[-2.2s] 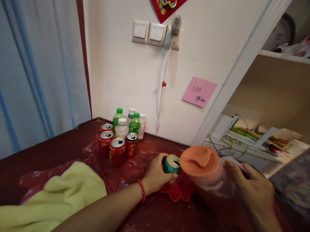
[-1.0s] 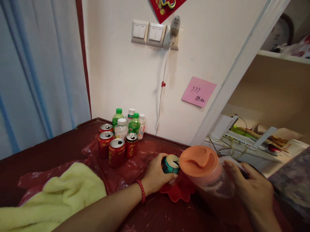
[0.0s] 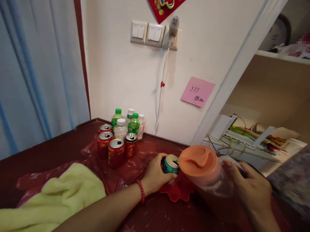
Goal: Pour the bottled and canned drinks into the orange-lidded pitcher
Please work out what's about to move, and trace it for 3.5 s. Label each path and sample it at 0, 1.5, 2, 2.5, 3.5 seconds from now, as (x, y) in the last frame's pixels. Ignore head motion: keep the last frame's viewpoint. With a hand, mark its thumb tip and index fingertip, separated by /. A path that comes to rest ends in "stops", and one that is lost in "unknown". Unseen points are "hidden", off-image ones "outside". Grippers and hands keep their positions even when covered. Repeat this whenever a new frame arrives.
clear pitcher with orange lid: (212, 184) hidden (238, 182) stops

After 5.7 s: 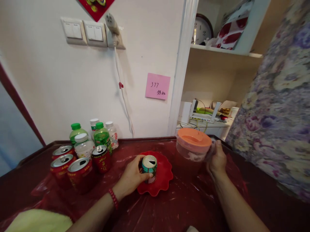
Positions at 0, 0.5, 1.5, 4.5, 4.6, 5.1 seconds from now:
teal green drink can: (149, 168) (148, 171) (150, 169) hidden (221, 165) (221, 165)
left hand: (151, 175)/(150, 159) (148, 160)/(140, 143) (102, 136)/(105, 130) (134, 128)/(129, 121) (123, 122)/(119, 114) (21, 135)/(30, 127)
right hand: (218, 140)/(209, 146) (263, 139)/(265, 147) (147, 178)/(152, 149) (195, 194)/(194, 173) (169, 202)/(167, 180) (66, 196)/(74, 163)

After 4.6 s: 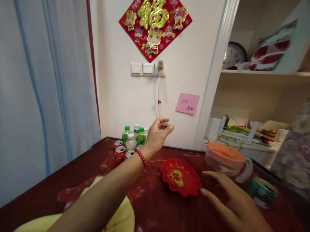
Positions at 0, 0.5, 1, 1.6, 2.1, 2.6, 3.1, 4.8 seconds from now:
red drink can: (129, 157) (129, 157) (130, 164) (162, 157) (178, 155) (177, 161) stops
left hand: (173, 126)/(168, 121) (130, 126)/(127, 122) (126, 148)/(123, 139) (165, 164)/(159, 146) (181, 159)/(171, 146) (179, 166)/(172, 154) (177, 166)/(172, 154) (181, 170)/(177, 154)
right hand: (203, 189)/(201, 176) (127, 169)/(131, 149) (128, 168)/(132, 151) (176, 150)/(181, 138) (258, 149)/(251, 154) unknown

